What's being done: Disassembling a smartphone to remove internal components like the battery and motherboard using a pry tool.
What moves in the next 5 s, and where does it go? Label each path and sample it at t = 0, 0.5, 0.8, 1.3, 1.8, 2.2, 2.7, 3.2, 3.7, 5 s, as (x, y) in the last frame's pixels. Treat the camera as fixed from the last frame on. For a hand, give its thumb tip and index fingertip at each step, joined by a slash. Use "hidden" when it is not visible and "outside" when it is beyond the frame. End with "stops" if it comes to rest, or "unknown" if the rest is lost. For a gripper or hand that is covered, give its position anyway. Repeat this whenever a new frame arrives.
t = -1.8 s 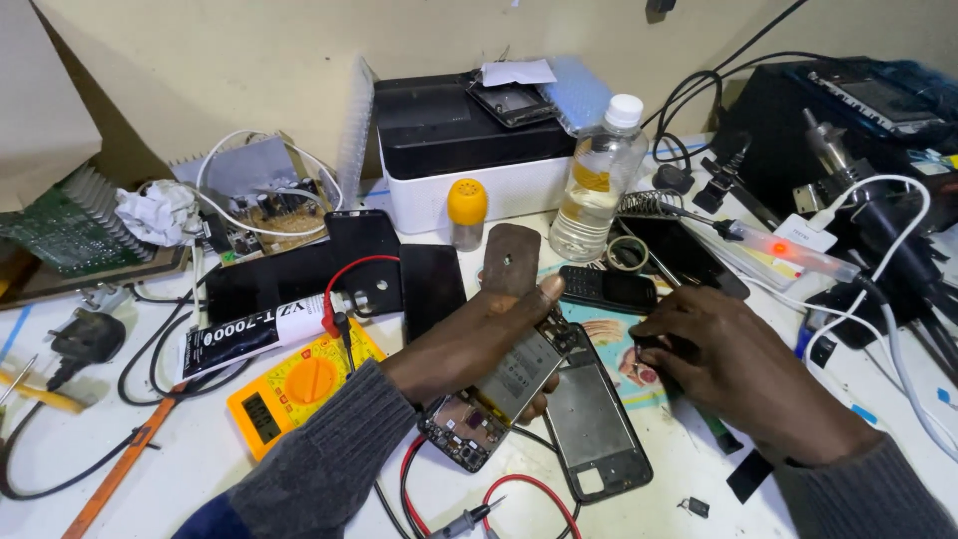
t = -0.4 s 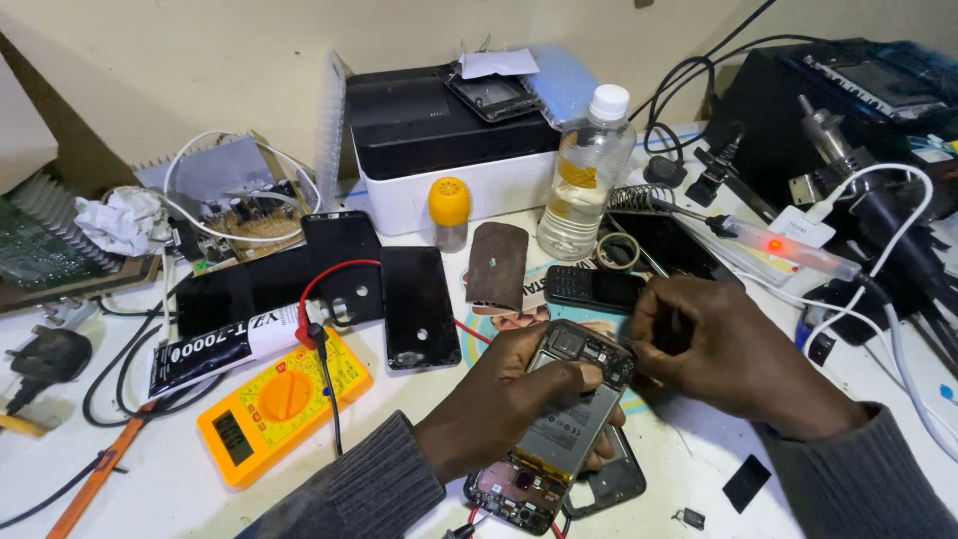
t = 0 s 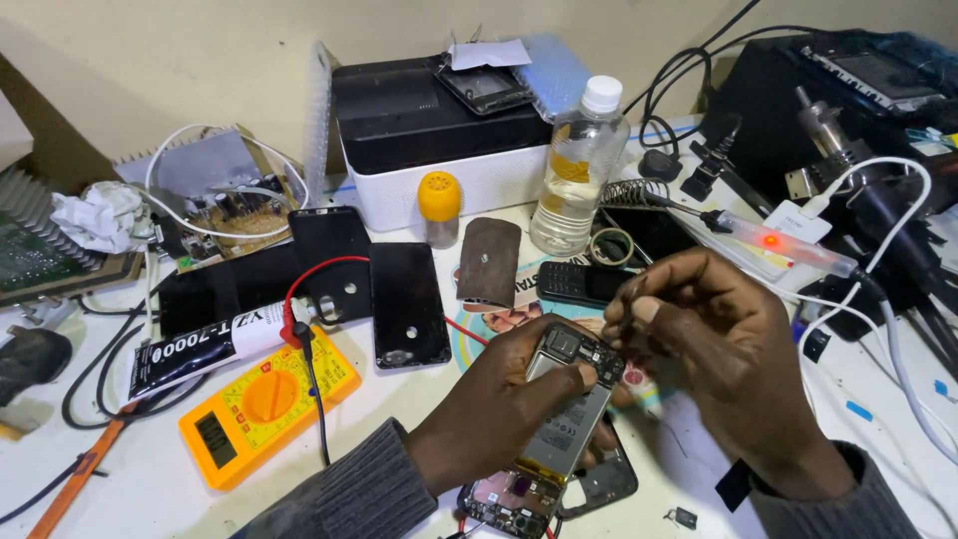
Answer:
opened smartphone with exposed battery and copper motherboard: (548, 427) (543, 431) (541, 432) (551, 441) (557, 447) (581, 457) (568, 448) stops
thin metal pry tool: (623, 319) (577, 326) (575, 329) (576, 337) (580, 334) (612, 350) (608, 380) (629, 387) (634, 380) (682, 297)
small black loudspeaker module: (573, 347) (557, 342) (555, 342) (556, 345) (568, 356) (602, 377) (590, 372) (589, 400) stops
left hand: (594, 372)/(600, 355) (589, 364)/(582, 352) (588, 363)/(584, 350) (578, 365)/(597, 347) (597, 372)/(597, 351) (635, 404)/(628, 384) (578, 345)/(620, 363) (570, 405)/(627, 347) (572, 432)/(633, 344) (568, 433)/(636, 347)
right hand: (642, 308)/(642, 296) (587, 335)/(598, 312) (584, 336)/(600, 318) (584, 359)/(600, 362) (597, 342)/(615, 336) (624, 347)/(640, 338) (621, 389)/(638, 373) (652, 393)/(667, 379) (652, 385)/(666, 371) (708, 305)/(714, 300)

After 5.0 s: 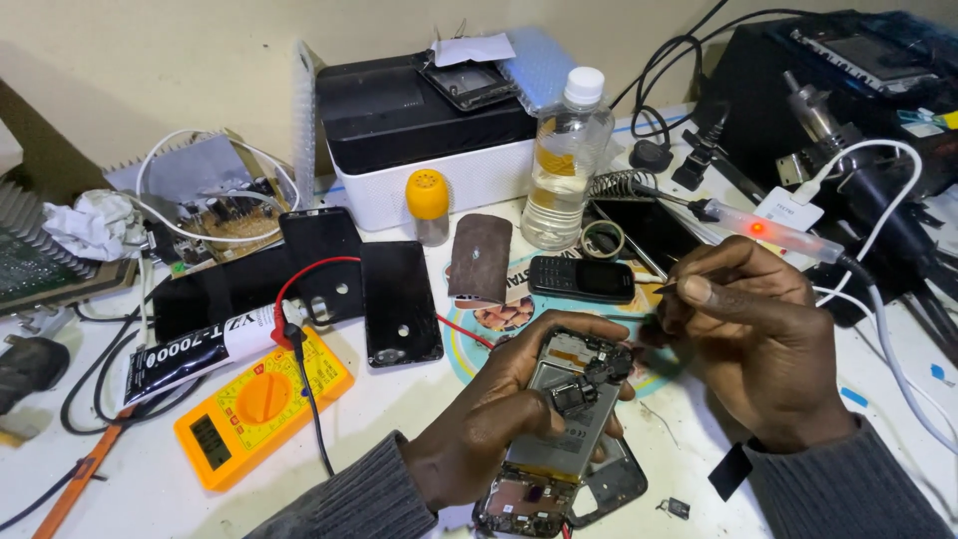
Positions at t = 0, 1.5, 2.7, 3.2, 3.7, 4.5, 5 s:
opened smartphone with exposed battery and copper motherboard: (557, 434) (528, 366) (529, 369) (540, 373) stops
thin metal pry tool: (665, 286) (619, 381) hidden hidden hidden hidden hidden
small black loudspeaker module: (570, 394) (498, 316) (518, 314) (529, 318) stops
opened black phone with labelled battery: (862, 60) (862, 60) (862, 60) (862, 60) (862, 60) (883, 43) (878, 41)
left hand: (550, 424)/(619, 337) (491, 285)/(523, 273) (552, 328)/(514, 259) (559, 332)/(523, 265) stops
right hand: (690, 293)/(696, 288) (595, 403)/(597, 359) (953, 294)/(940, 262) (916, 99)/(907, 102) (909, 104)/(910, 99) (923, 107)/(923, 91) (937, 97)/(936, 84)

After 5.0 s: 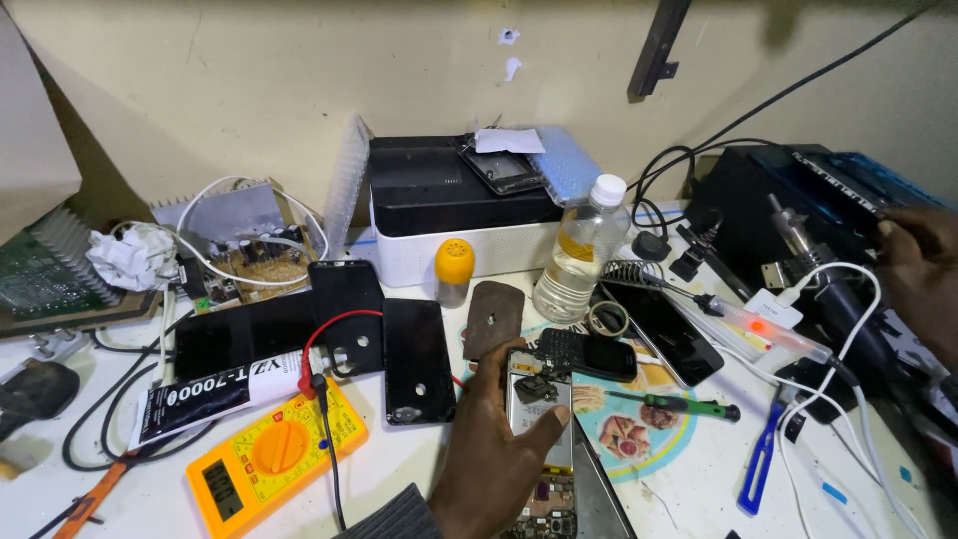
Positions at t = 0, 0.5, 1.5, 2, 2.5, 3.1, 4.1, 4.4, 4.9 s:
opened smartphone with exposed battery and copper motherboard: (542, 445) (540, 445) (539, 447) (533, 445) (500, 409) (499, 453) (549, 489) (555, 482) (561, 487)
thin metal pry tool: hidden hidden hidden hidden hidden hidden (629, 405) (620, 425) (621, 425)
small black loudspeaker module: (534, 389) (536, 390) (534, 390) (529, 390) (475, 357) (481, 393) (557, 461) stops
opened black phone with labelled battery: (838, 183) (840, 189) (859, 194) (810, 292) (738, 436) (603, 477) stops
left hand: (562, 407)/(528, 340) (562, 410)/(529, 340) (561, 408)/(530, 342) (555, 407)/(524, 342) (515, 371)/(470, 323) (521, 413)/(487, 349) (575, 485)/(548, 367) (567, 474)/(539, 368) (566, 478)/(548, 370)
right hand: (886, 229)/(884, 218) (869, 230)/(874, 225) (892, 251)/(883, 250) unknown

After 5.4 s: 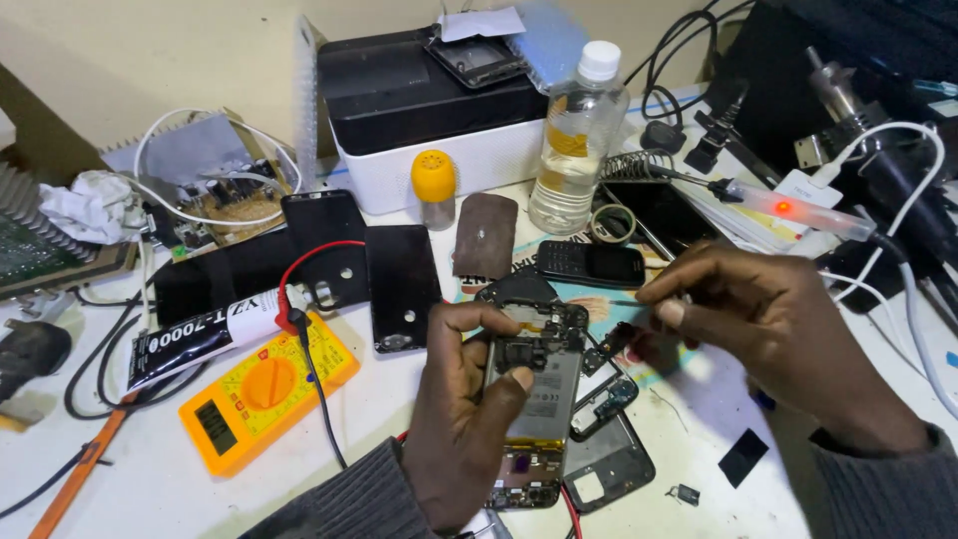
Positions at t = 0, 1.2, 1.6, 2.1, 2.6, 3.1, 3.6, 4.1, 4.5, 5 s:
opened smartphone with exposed battery and copper motherboard: (533, 404) (532, 414) (525, 415) (518, 422) (508, 450) (471, 454) (429, 402) (429, 423) stops
thin metal pry tool: (641, 304) (621, 341) (631, 303) (572, 326) (592, 325) (586, 320) (600, 303) (609, 296) (600, 306) (602, 303)
small black loudspeaker module: (521, 355) (528, 352) (526, 348) (536, 321) (540, 331) (528, 336) (472, 294) (465, 303) stops
glossy black smartphone with back cover: (220, 281) (220, 281) (220, 281) (220, 281) (220, 281) (220, 281) (220, 281) (220, 281) (223, 267) (175, 267)
left hand: (521, 373)/(506, 331) (523, 375)/(524, 337) (522, 369)/(526, 327) (518, 329)/(524, 302) (513, 318)/(533, 327) (494, 310)/(514, 322) (456, 292)/(455, 275) (225, 218)/(244, 208) (224, 316)/(216, 254) (163, 303)/(173, 256)
right hand: (668, 316)/(653, 302) (619, 363)/(610, 335) (636, 329)/(629, 302) (572, 346)/(572, 325) (567, 341)/(562, 322) (591, 316)/(575, 301) (612, 305)/(600, 266) (618, 308)/(603, 272) (610, 315)/(597, 287) (612, 312)/(595, 283)

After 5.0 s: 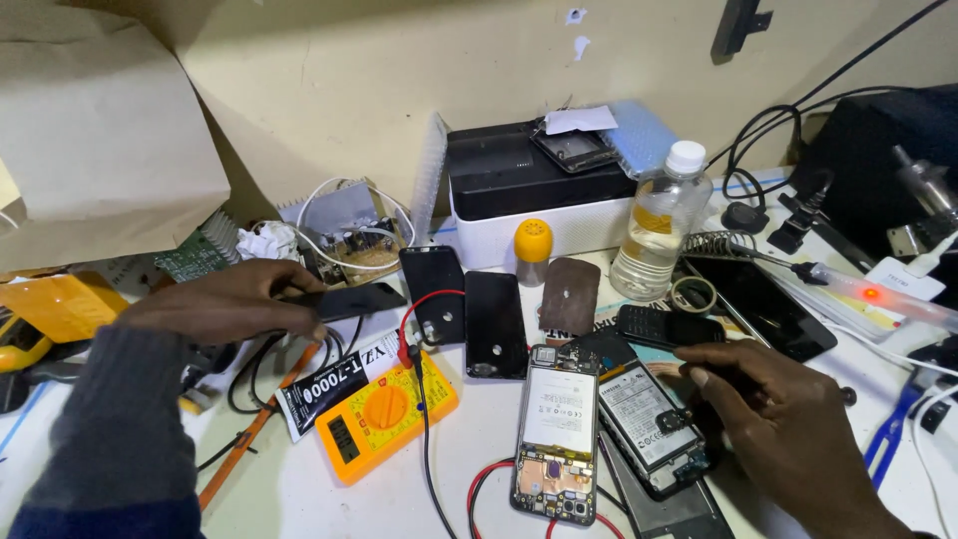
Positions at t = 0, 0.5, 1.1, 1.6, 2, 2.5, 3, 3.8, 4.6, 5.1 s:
thin metal pry tool: (686, 370) (693, 352) (721, 336) (700, 355) (681, 373) (652, 399) (626, 407) (593, 416) (601, 403) (600, 416)
glossy black smartphone with back cover: (332, 302) (539, 303) (585, 333) (638, 371) (588, 339) (590, 343) (582, 320) (592, 317) (587, 327) (576, 318)
left hand: (323, 330)/(325, 293) (500, 284)/(576, 322) (554, 322)/(620, 347) (616, 434)/(629, 305) (563, 284)/(600, 291) (535, 283)/(610, 320) (538, 277)/(640, 313) (615, 325)/(613, 272) (599, 322)/(596, 261) (621, 328)/(569, 252)
right hand: (696, 380)/(680, 350) (704, 363)/(692, 328) (734, 354)/(704, 325) (704, 349)/(689, 368) (624, 402)/(642, 373) (632, 402)/(644, 371) (611, 417)/(605, 378) (588, 432)/(598, 413) (601, 432)/(608, 396) (608, 424)/(615, 433)

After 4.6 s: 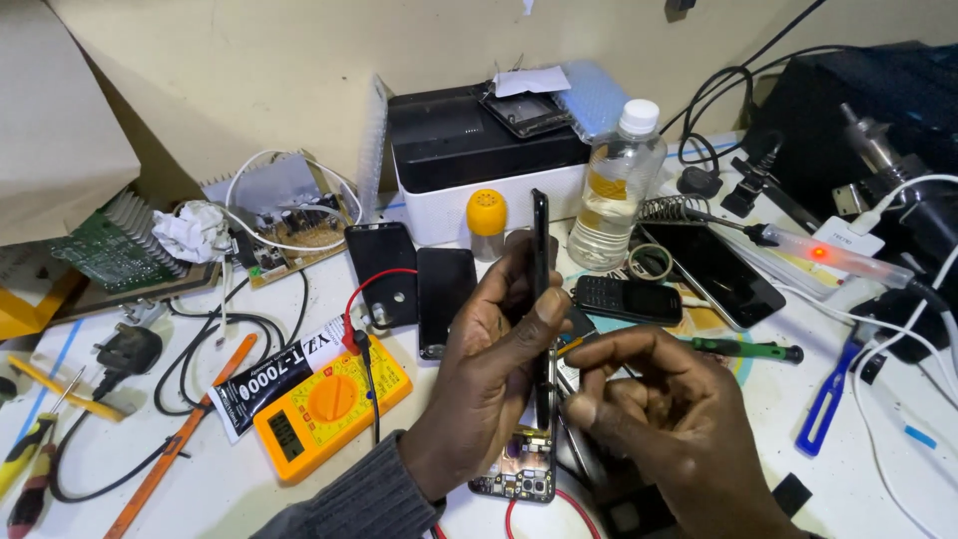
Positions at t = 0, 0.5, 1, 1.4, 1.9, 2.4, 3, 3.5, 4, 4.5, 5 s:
thin metal pry tool: (563, 385) (561, 398) (563, 403) (534, 410) (464, 403) (481, 438) (475, 424) (484, 435) (476, 437) (508, 466) (488, 456)
glossy black smartphone with back cover: (542, 307) (528, 296) (508, 279) (506, 284) (496, 285) (532, 315) (524, 313) (533, 331) (538, 327) (539, 336) (515, 325)
left hand: (556, 300)/(553, 234) (579, 305)/(524, 225) (568, 284)/(484, 220) (562, 275)/(485, 237) (466, 227)/(544, 242) (510, 243)/(620, 295) (504, 245)/(608, 296) (516, 256)/(603, 319) (552, 268)/(624, 321) (537, 347)/(588, 283) (520, 324)/(551, 270)
right hand: (563, 415)/(570, 377) (570, 407)/(577, 416) (578, 411)/(583, 421) (527, 459)/(537, 446) (569, 400)/(598, 403) (579, 441)/(584, 445) (570, 428)/(577, 413) (585, 447)/(544, 467) (605, 424)/(552, 404) (631, 412)/(624, 428) (617, 365)/(618, 363)

